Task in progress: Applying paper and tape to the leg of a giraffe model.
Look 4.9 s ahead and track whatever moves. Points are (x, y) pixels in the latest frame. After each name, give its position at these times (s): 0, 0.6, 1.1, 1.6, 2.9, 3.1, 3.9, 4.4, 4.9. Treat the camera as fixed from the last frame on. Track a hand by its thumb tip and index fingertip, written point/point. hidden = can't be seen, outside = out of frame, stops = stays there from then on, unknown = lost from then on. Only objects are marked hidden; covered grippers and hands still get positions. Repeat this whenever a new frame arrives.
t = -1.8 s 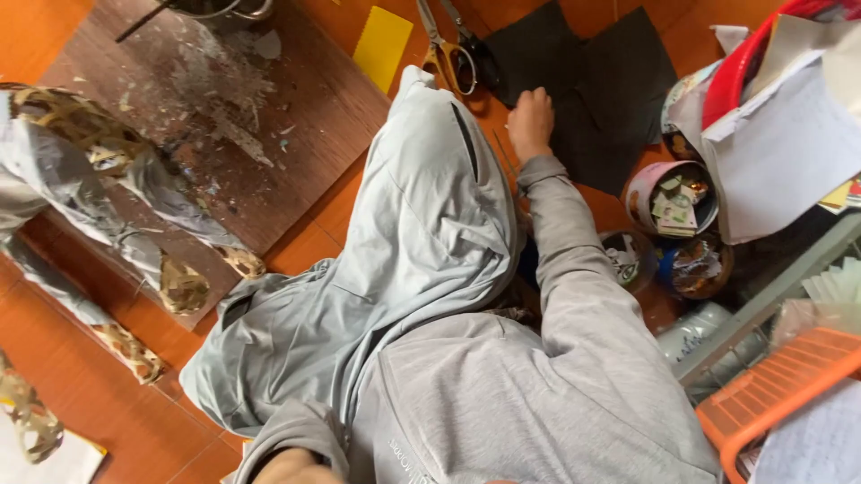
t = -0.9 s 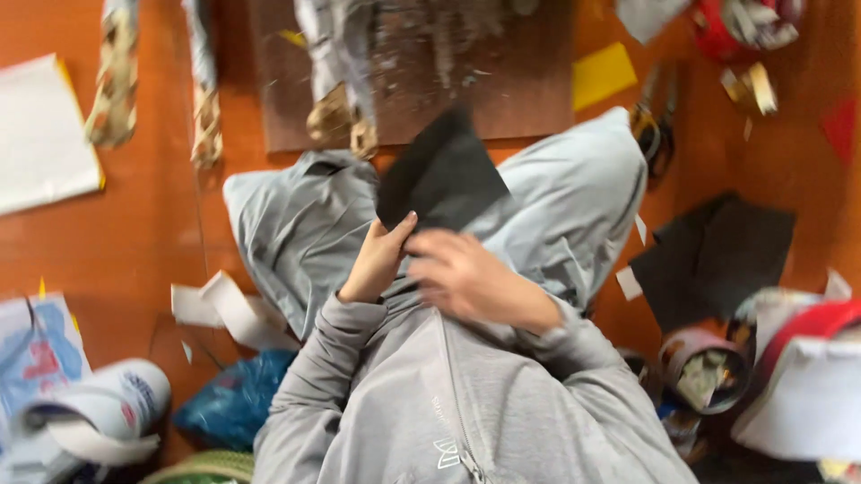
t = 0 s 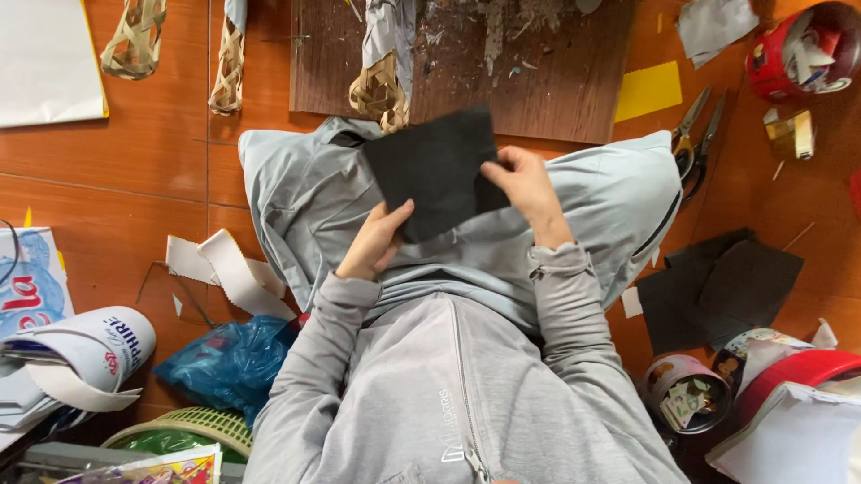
black paper square: (433, 172) (469, 129) (548, 98) (599, 74) (501, 74) stops
black paper square: hidden hidden (485, 111) (634, 62) stops
yellow serrated strip with white back: (242, 276) (242, 276) (242, 276) (242, 276) (149, 328) (132, 330) (337, 299) (406, 336) (675, 332)
left hand: (407, 203)/(414, 201) (414, 158)/(438, 158) (477, 146)/(482, 142) (524, 119)/(523, 109) (122, 305)/(92, 289) (116, 301)/(119, 252) (333, 258)/(360, 214) (463, 271)/(471, 265) (498, 285)/(512, 261)
right hand: (482, 169)/(484, 166) (511, 149)/(503, 161) (568, 140)/(558, 151) (619, 119)/(600, 105) (436, 166)/(427, 160) (388, 225)/(371, 209) (504, 187)/(497, 187) (478, 242)/(473, 202) outside

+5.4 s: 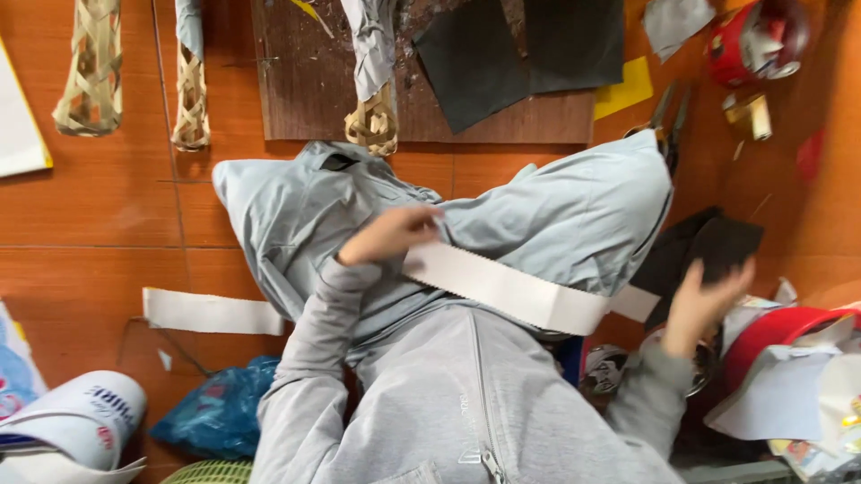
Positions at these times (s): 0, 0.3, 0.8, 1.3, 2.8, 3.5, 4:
black paper square: (472, 63) (472, 63) (461, 82) (427, 148) (425, 150) (386, 174) (382, 182)
yellow serrated strip with white back: (509, 289) (482, 284) stops
paper-covered bamboo giraffe model: (370, 47) (370, 47) (370, 47) (370, 47) outside outside outside
left hand: (434, 248)/(445, 225) (403, 181)/(418, 167) (398, 163)/(407, 141) (391, 152)/(404, 148) (389, 153)/(402, 146) (355, 165)/(376, 158) (344, 176)/(375, 171)
right hand: (693, 264)/(743, 260) (494, 142)/(502, 125) (445, 148)/(445, 132) (614, 448)/(584, 451) (379, 107)/(393, 67) (447, 156)/(443, 140) (447, 210)/(445, 161)

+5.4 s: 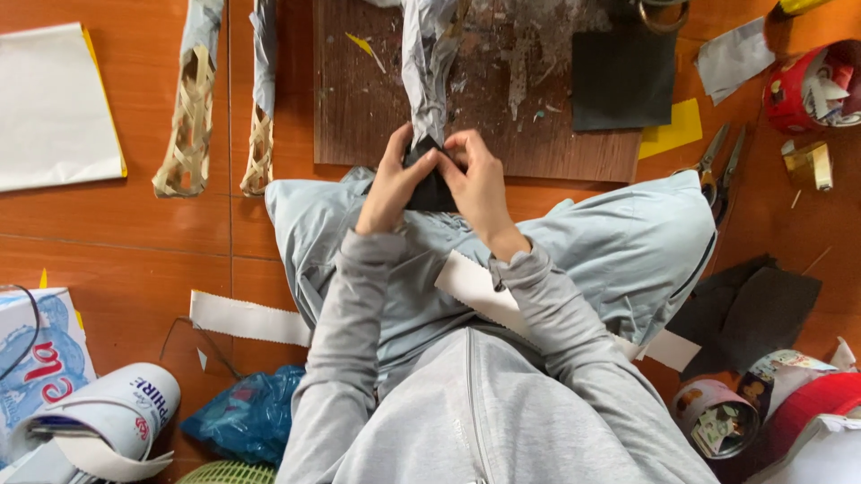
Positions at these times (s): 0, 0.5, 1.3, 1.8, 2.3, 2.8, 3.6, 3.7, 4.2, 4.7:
black paper square: (429, 181) (441, 177) (434, 182) (425, 186) (423, 188) (414, 184) (413, 183) (413, 183) (412, 189) (411, 190)
yellow serrated strip with white back: (482, 292) (482, 292) (482, 292) (482, 292) (482, 292) (482, 292) (616, 366) (614, 358) (516, 322) (548, 302)
paper-covered bamboo giraffe model: (425, 47) (426, 67) (424, 59) (423, 67) (406, 6) outside outside outside stops
left hand: (430, 150)/(414, 121) (442, 146)/(438, 122) (436, 145)/(439, 130) (404, 135)/(428, 131) (419, 152)/(431, 130) (417, 145)/(429, 134) (411, 144)/(426, 128) (412, 145)/(426, 128) stops
right hand: (438, 154)/(448, 146) (489, 194)/(493, 177) (452, 153)/(455, 134) (413, 122)/(445, 76) (398, 88)/(432, 36) (459, 277)/(458, 240) (467, 242)/(469, 238) (472, 235)/(475, 230) (472, 249)/(482, 252) (524, 223)/(527, 235)

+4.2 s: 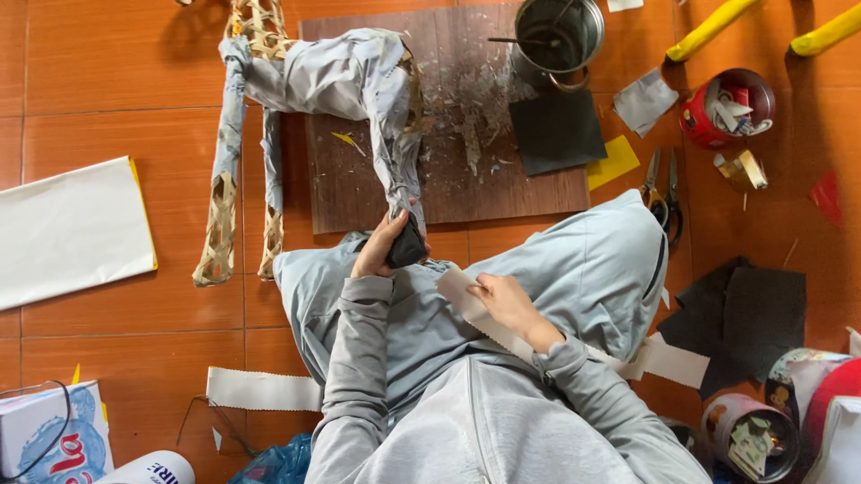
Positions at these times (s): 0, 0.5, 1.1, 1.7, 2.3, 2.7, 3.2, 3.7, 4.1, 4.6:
black paper square: (406, 245) (405, 245) (399, 239) (398, 229) (401, 226) (399, 227) (402, 221) (404, 232) (408, 234) (411, 242)
yellow serrated strip with white back: (498, 323) (502, 274) (563, 120) (554, 92) (547, 137) (562, 142) (546, 99) (531, 105) (521, 160) (476, 207)
paper-covered bamboo giraffe model: (336, 78) (333, 79) (332, 58) (329, 59) (336, 60) (334, 64) (334, 57) (335, 66) (369, 108) (384, 159)
thin dark glue stick: (518, 40) (518, 40) (518, 40) (518, 40) (495, 33) (517, 32) (544, 30) (572, 29) hidden hidden
left hand: (401, 211)/(413, 198) (400, 210)/(413, 199) (398, 209)/(410, 198) (397, 200)/(409, 191) (399, 199)/(412, 193) (397, 198)/(409, 193) (398, 194)/(409, 189) (401, 202)/(411, 196) (397, 202)/(408, 196) (354, 242)/(376, 237)
right hand: (468, 288)/(478, 291) (499, 250)/(505, 260) (533, 52)/(525, 50) (543, 39)/(548, 34) (512, 43)/(513, 37) (585, 3)/(592, 15) (538, 35)/(541, 35) (513, 44)/(506, 42) (465, 159)/(455, 137) (390, 243)/(371, 219)

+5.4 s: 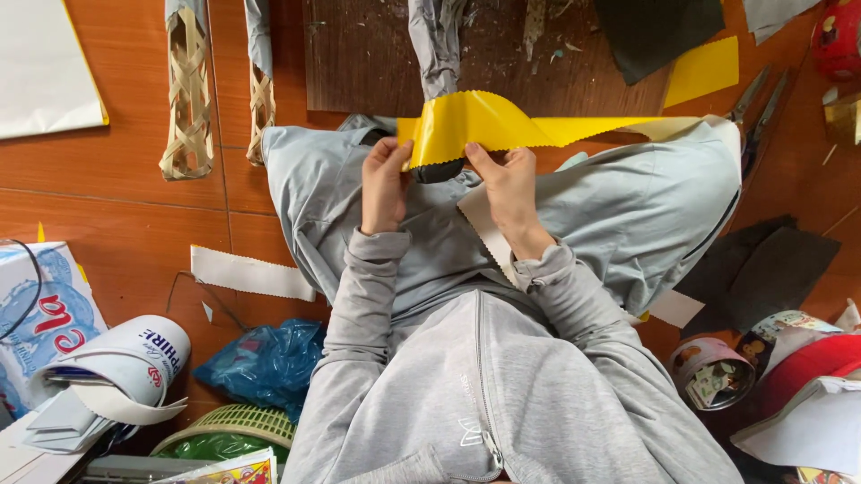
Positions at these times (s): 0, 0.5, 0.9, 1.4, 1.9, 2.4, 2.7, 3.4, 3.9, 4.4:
black paper square: (439, 169) (439, 169) (445, 176) (444, 177) (444, 178) (443, 179) (440, 184) (419, 147) stops
yellow serrated strip with white back: (525, 129) (530, 129) (527, 138) (531, 131) (528, 115) (515, 151) (512, 155) (478, 147) stops
paper-covered bamboo giraffe model: (436, 47) (439, 48) (442, 52) (440, 48) (437, 40) (435, 42) (432, 38) outside stops
left hand: (405, 142)/(403, 144) (424, 185)/(422, 122) (444, 157)/(441, 125) (456, 153)/(450, 136) (424, 140)/(444, 135) (435, 151)/(405, 108) (429, 159)/(390, 116) (341, 142)/(360, 134) (358, 143)/(368, 138) (363, 141)/(373, 133)
right hand: (471, 144)/(466, 135) (469, 143)/(465, 135) (471, 151)/(469, 141) (474, 156)/(470, 153) (451, 137)/(473, 97) (431, 103)/(414, 111) (428, 112)/(408, 109) outside outside outside

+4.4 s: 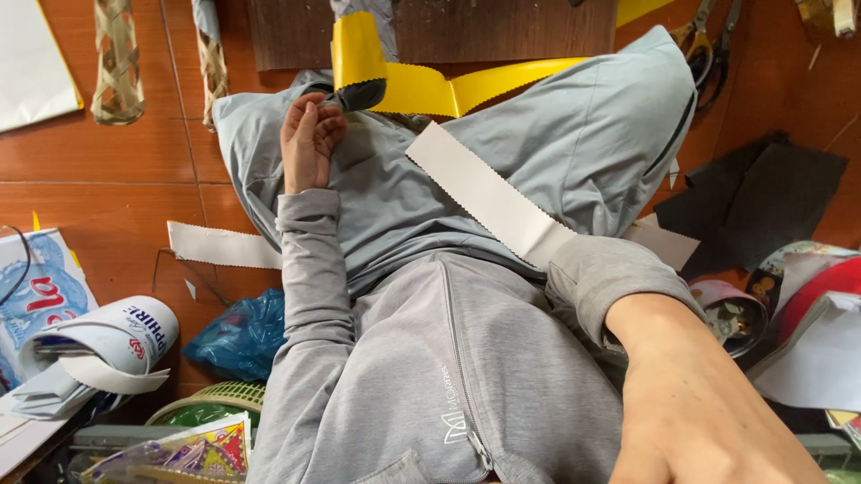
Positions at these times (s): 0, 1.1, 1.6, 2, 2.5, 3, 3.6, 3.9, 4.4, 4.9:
stack of white handwritten sheets: (814, 356) (814, 356) outside (607, 141) (601, 140) (580, 142) (588, 144) (581, 140) (583, 141) (609, 159)
single white paper sheet: hidden hidden hidden hidden hidden hidden hidden hidden (589, 144) (539, 202)
left hand: (308, 103)/(319, 95) (272, 79)/(264, 77) (388, 106)/(396, 79) (530, 105)/(528, 107) (554, 150)/(555, 124) (550, 164)/(552, 137) (549, 162)/(549, 139) (547, 163)/(547, 139) (548, 165)/(546, 146) (552, 92)/(544, 102)
right hand: outside/(776, 483) (773, 307)/(851, 327) outside (569, 268)/(563, 238) outside/(652, 478) (577, 106)/(654, 52) (595, 102)/(620, 60) (607, 115)/(662, 91) (630, 128)/(666, 106) (533, 252)/(513, 216)

